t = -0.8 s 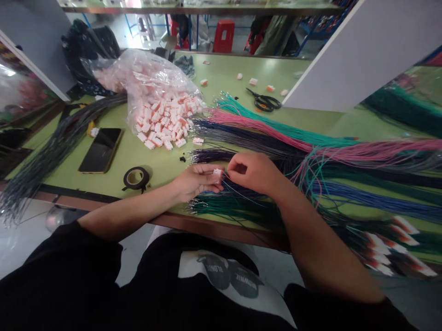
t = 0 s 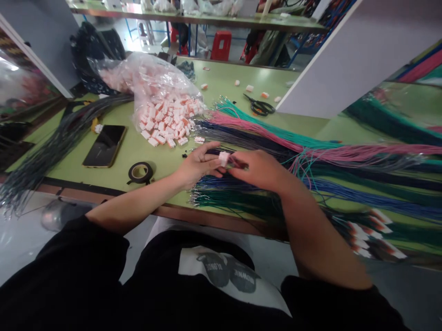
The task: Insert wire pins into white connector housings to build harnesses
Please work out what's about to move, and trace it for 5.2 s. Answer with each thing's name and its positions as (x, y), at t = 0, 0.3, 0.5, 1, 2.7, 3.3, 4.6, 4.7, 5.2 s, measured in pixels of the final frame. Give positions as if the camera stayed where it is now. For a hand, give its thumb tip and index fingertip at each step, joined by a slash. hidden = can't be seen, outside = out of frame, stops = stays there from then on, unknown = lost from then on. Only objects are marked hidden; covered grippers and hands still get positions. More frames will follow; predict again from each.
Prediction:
white connector with wire harness: (224, 158) (350, 162) (352, 188) (331, 179) (302, 150) (317, 159) (344, 187) (345, 182) (344, 174)
black tape roll: (141, 172) (141, 172) (141, 172) (141, 172) (268, 162) (312, 189) (299, 172) (295, 168) (302, 173)
left hand: (223, 161)/(220, 143) (224, 170)/(223, 164) (260, 194)/(267, 176) (319, 202)/(318, 206) (285, 166)/(289, 174) (286, 176)/(289, 169) (328, 194)/(302, 183) (326, 191)/(303, 182) (305, 185)/(307, 177)
right hand: (230, 170)/(237, 168) (320, 172)/(330, 175) (313, 190)/(321, 194) (329, 179)/(326, 175) (277, 171)/(272, 169) (307, 185)/(296, 182) (314, 191)/(310, 186) (313, 193)/(315, 188) (316, 176)/(314, 176)

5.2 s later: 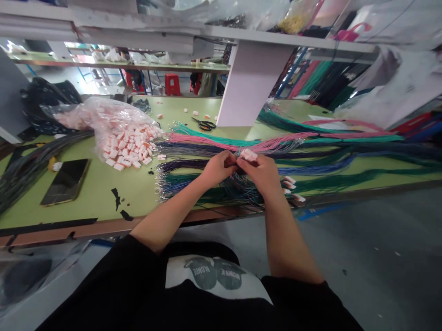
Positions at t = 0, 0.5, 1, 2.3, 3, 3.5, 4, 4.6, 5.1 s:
white connector with wire harness: (249, 155) (239, 166) (248, 153) (259, 140) (183, 154) (194, 152) hidden hidden hidden
black tape roll: (229, 161) (225, 159) (221, 158) (275, 167) (249, 162) (242, 146) (313, 123) (270, 170) hidden
left hand: (234, 168)/(232, 163) (234, 153)/(233, 163) (236, 178)/(235, 168) (256, 157)/(251, 161) (199, 159)/(199, 161) (211, 158)/(213, 164) (260, 184)/(262, 184) (228, 177)/(229, 172) (205, 182)/(209, 169)
right hand: (237, 160)/(238, 161) (231, 166)/(232, 167) (233, 159)/(241, 161) (273, 159)/(265, 165) (243, 161)/(244, 161) (243, 152)/(239, 151) (302, 119)/(291, 126) (262, 170)/(261, 170) (233, 169)/(223, 163)

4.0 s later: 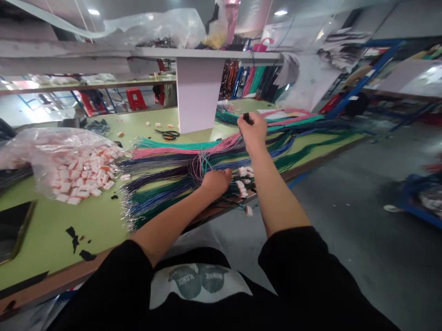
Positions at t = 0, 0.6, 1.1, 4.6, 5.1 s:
black tape roll: (247, 119) (229, 164) hidden hidden hidden
left hand: (223, 179)/(225, 179) (191, 180)/(193, 175) (168, 191)/(171, 177) (210, 146)/(211, 151) (277, 137)/(270, 140)
right hand: (238, 117)/(234, 123) (222, 166)/(223, 166) (190, 172)/(182, 168) (331, 183)/(321, 186) (395, 187)/(380, 191)

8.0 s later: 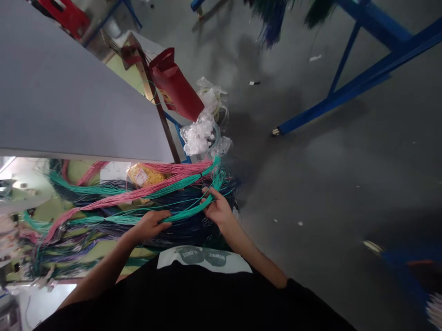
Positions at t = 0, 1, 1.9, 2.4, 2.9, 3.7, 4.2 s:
teal wire bundle: (166, 218) (179, 222) (180, 224) (187, 223) (185, 223) (180, 224) (184, 225)
left hand: (171, 222)/(169, 223) (174, 224)/(171, 228) (171, 228)/(169, 228) (237, 180)/(236, 178) (248, 177)/(242, 180) (231, 184)/(236, 180) unknown
right hand: (208, 187)/(207, 188) (241, 189)/(240, 194) (225, 192)/(229, 197) (228, 196)/(225, 195) (225, 200)/(224, 199) (226, 205)/(221, 202) (224, 198)/(221, 195)

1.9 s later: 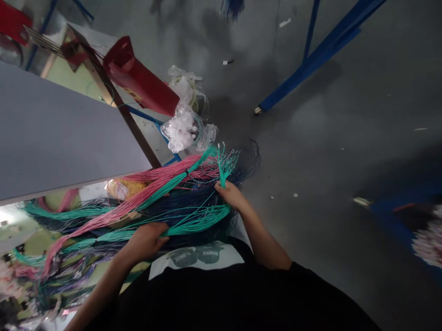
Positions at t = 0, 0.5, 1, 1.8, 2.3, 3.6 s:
teal wire bundle: (178, 226) (191, 226) (192, 227) (189, 229) (192, 229) (193, 219)
left hand: (166, 236)/(164, 236) (223, 171)/(222, 169) (235, 165)/(229, 170) (219, 176)/(223, 171) unknown
right hand: (214, 185)/(219, 190) (218, 189)/(216, 188) (216, 194)/(215, 193) (217, 199)/(213, 197) (215, 192)/(212, 189) (224, 174)/(223, 181)

